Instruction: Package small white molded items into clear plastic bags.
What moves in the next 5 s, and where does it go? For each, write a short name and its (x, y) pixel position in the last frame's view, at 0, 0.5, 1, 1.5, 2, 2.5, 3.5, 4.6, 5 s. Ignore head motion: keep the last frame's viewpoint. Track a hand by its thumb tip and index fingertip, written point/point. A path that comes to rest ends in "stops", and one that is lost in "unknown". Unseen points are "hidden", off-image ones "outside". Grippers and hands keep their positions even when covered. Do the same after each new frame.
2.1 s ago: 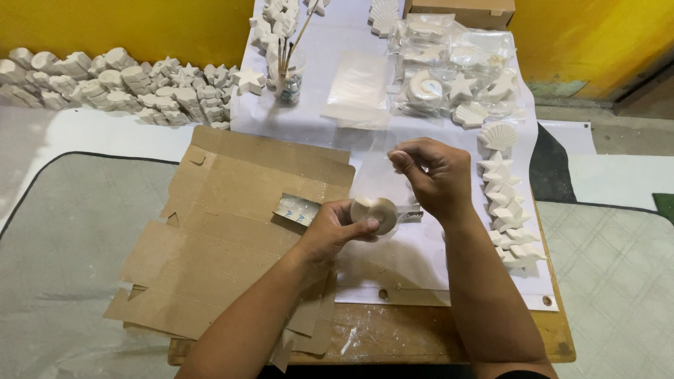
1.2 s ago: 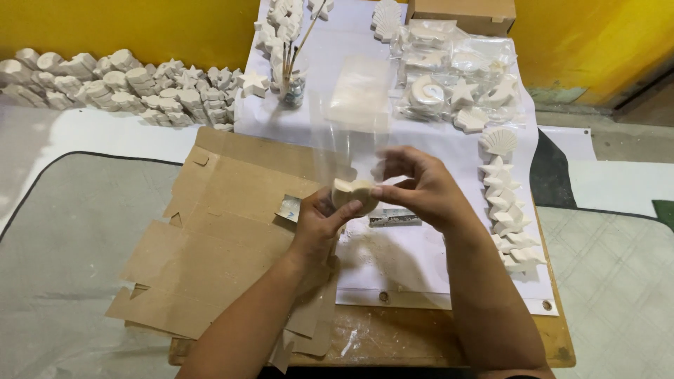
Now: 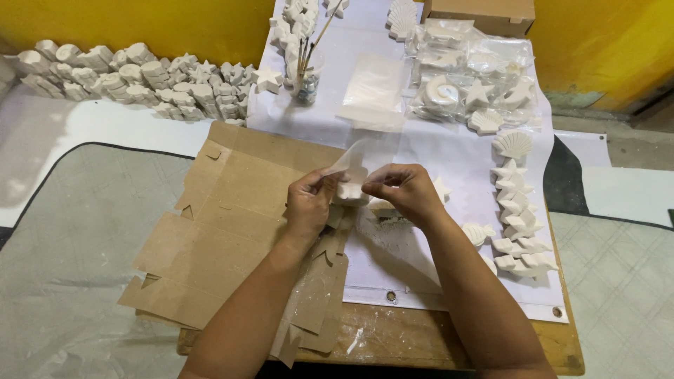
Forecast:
clear plastic bag: (353, 171) (349, 176) (349, 177) (352, 182) (354, 186) (355, 185) (355, 185) (353, 183) (350, 182)
left hand: (338, 170)/(343, 167) (337, 169)/(338, 169) (325, 171)/(320, 154) (349, 188)/(336, 161) (342, 183)/(338, 172) (349, 181)/(342, 169) (351, 181)/(349, 179) (351, 177)/(348, 180) (341, 169)/(342, 175)
right hand: (361, 188)/(363, 185) (364, 179)/(363, 180) (375, 179)/(389, 148) (370, 195)/(374, 168) (370, 190)/(373, 176) (368, 185)/(369, 178) (370, 184)/(371, 179) (363, 184)/(361, 177) (365, 180)/(361, 179)

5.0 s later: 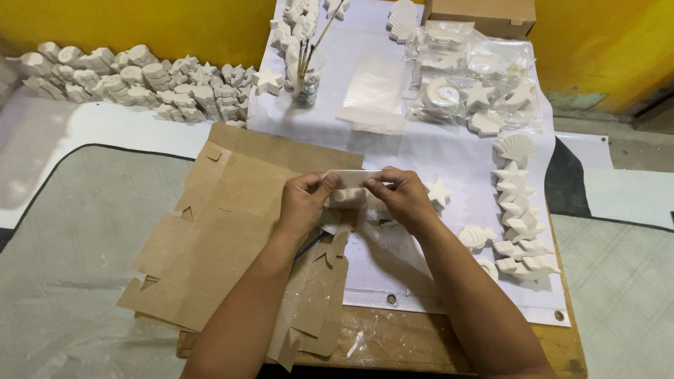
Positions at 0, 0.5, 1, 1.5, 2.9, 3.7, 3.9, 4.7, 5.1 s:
white spiral shell molding: (348, 196) (349, 197) (352, 201) (359, 207) (362, 204) (348, 201) (350, 199) (421, 128) (496, 26)
clear plastic bag: (351, 184) (350, 187) (352, 195) (359, 199) (361, 195) (348, 192) (350, 190) (417, 117) (494, 19)
left hand: (341, 171)/(343, 176) (334, 168)/(332, 172) (328, 184)/(312, 156) (351, 198)/(351, 188) (348, 175)/(348, 189) (323, 166)/(327, 192) (324, 166)/(329, 191) (325, 153)/(332, 172) (321, 150)/(331, 165)
right hand: (365, 182)/(361, 181) (361, 185)/(362, 173) (367, 189)/(370, 179) (372, 191)/(366, 185) (366, 171)/(362, 184) (351, 174)/(349, 184) (359, 174)/(354, 183) (436, 103)/(433, 111) (517, 8)/(530, 14)

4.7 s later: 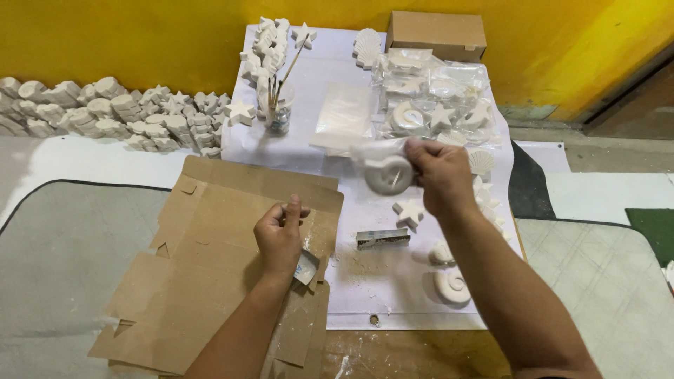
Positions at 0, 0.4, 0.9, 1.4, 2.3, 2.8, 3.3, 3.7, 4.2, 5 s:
white spiral shell molding: (388, 175) (453, 60) (443, 65) (445, 66) (451, 70) stops
clear plastic bag: (383, 164) (451, 54) (440, 61) (428, 55) (450, 68) stops
white spiral shell molding: (453, 285) (453, 285) (453, 285) (453, 285) (453, 285) (453, 285) (453, 285) (453, 285) (453, 285) (438, 236)
clear plastic bag: hidden hidden hidden hidden (345, 135) (332, 148) (351, 239) (348, 250) (353, 269) (350, 259)
left hand: (297, 195)/(307, 212) (294, 190)/(306, 203) (298, 193)/(307, 199) (298, 199)/(306, 204) (308, 205)/(313, 212) (303, 207)/(297, 196) (342, 240)/(340, 250) (342, 230)/(332, 241) (346, 231)/(343, 237) (349, 231)/(341, 234)
right hand: (403, 141)/(400, 149) (472, 41)/(483, 47) (464, 54)/(466, 64) (432, 56)/(438, 62) (348, 153)/(358, 150) (342, 163)/(348, 158) (358, 218)/(349, 217) (356, 247)/(372, 245) (452, 272)/(460, 254) (426, 272)/(449, 219)

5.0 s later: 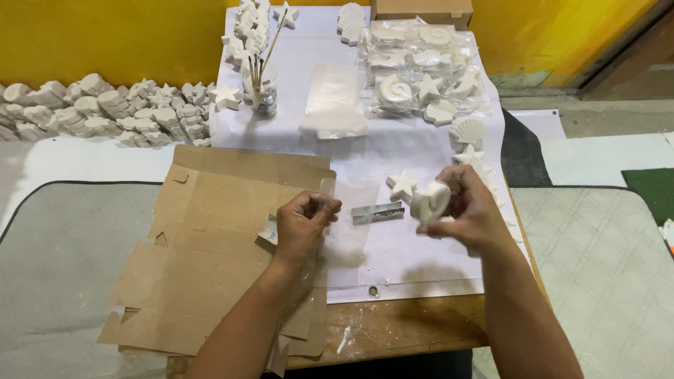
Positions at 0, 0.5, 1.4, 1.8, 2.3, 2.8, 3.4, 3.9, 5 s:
white spiral shell molding: (431, 202) (364, 154) (354, 180) (349, 189) (332, 190) (331, 193) (321, 191) (316, 201) (334, 232)
clear plastic bag: (345, 226) (341, 217) (339, 224) (337, 227) (333, 224) (334, 222) (327, 215) (320, 212) (331, 199)
left hand: (342, 199)/(335, 204) (338, 197)/(332, 203) (329, 188)/(339, 189) (343, 197)/(347, 189) (326, 185)/(324, 178) (324, 187)/(321, 175) (315, 181)/(311, 172) (298, 176)/(305, 171) (336, 194)/(336, 190)
right hand: (419, 233)/(438, 181) (365, 168)/(370, 130) (358, 173)/(353, 158) (346, 182)/(343, 171) (353, 189)/(345, 165) (345, 182)/(343, 176) (324, 205)/(328, 195) (311, 208)/(315, 201) (344, 155)/(342, 160)

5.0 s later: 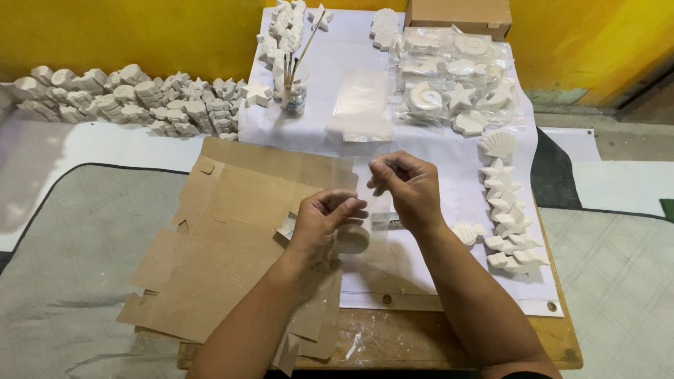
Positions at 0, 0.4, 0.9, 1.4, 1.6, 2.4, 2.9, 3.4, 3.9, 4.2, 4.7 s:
white spiral shell molding: (352, 238) (371, 218) (351, 203) (342, 203) (342, 204) (336, 207) (335, 208) (331, 209) (337, 207) (337, 207) (348, 205)
clear plastic bag: (354, 205) (376, 195) (360, 161) (355, 176) (352, 178) (344, 186) (338, 187) (333, 192) (335, 192) (335, 189) (344, 198)
left hand: (359, 200)/(359, 196) (379, 229)/(373, 209) (353, 198)/(350, 187) (338, 188)/(341, 186) (332, 184)/(338, 182) (321, 181)/(329, 178) (314, 178)/(320, 174) (305, 177)/(306, 169) (332, 197)/(317, 165) (332, 195)/(319, 171) (334, 189)/(328, 188)
right hand: (371, 162)/(369, 166) (391, 157)/(388, 163) (354, 196)/(360, 167) (351, 192)/(355, 188) (347, 192)/(349, 188) (353, 192)/(369, 145) (346, 195)/(352, 162) (360, 174)/(362, 159) (352, 197)/(352, 174) (356, 192)/(356, 175) (367, 191)/(365, 180)

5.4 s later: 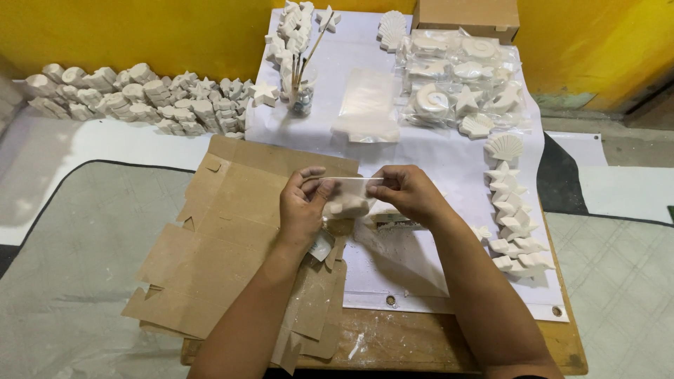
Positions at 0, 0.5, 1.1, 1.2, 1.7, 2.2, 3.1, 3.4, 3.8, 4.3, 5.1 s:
white spiral shell molding: (347, 205) (349, 206) (343, 207) (343, 208) (345, 206) (347, 207) (356, 219) (353, 218) (350, 216) (350, 204) (352, 204)
clear plastic bag: (347, 194) (348, 193) (343, 199) (344, 200) (345, 196) (347, 200) (358, 214) (354, 213) (351, 211) (348, 197) (352, 197)
left hand: (332, 179)/(324, 169) (341, 188)/(334, 175) (324, 189)/(318, 169) (325, 186)/(327, 176) (337, 204)/(326, 178) (334, 188)/(332, 190) (357, 226)/(360, 206) (351, 218)/(351, 206) (346, 213)/(345, 206) (335, 188)/(333, 191) (345, 184)/(344, 193)
right hand: (365, 191)/(364, 189) (364, 187)/(361, 184) (367, 187)/(358, 178) (370, 188)/(360, 183) (362, 211)/(363, 184) (362, 190)/(360, 190) (361, 210)/(355, 201) (363, 205)/(362, 187) (363, 219)/(363, 206) (362, 197)/(359, 190) (358, 198)/(358, 194)

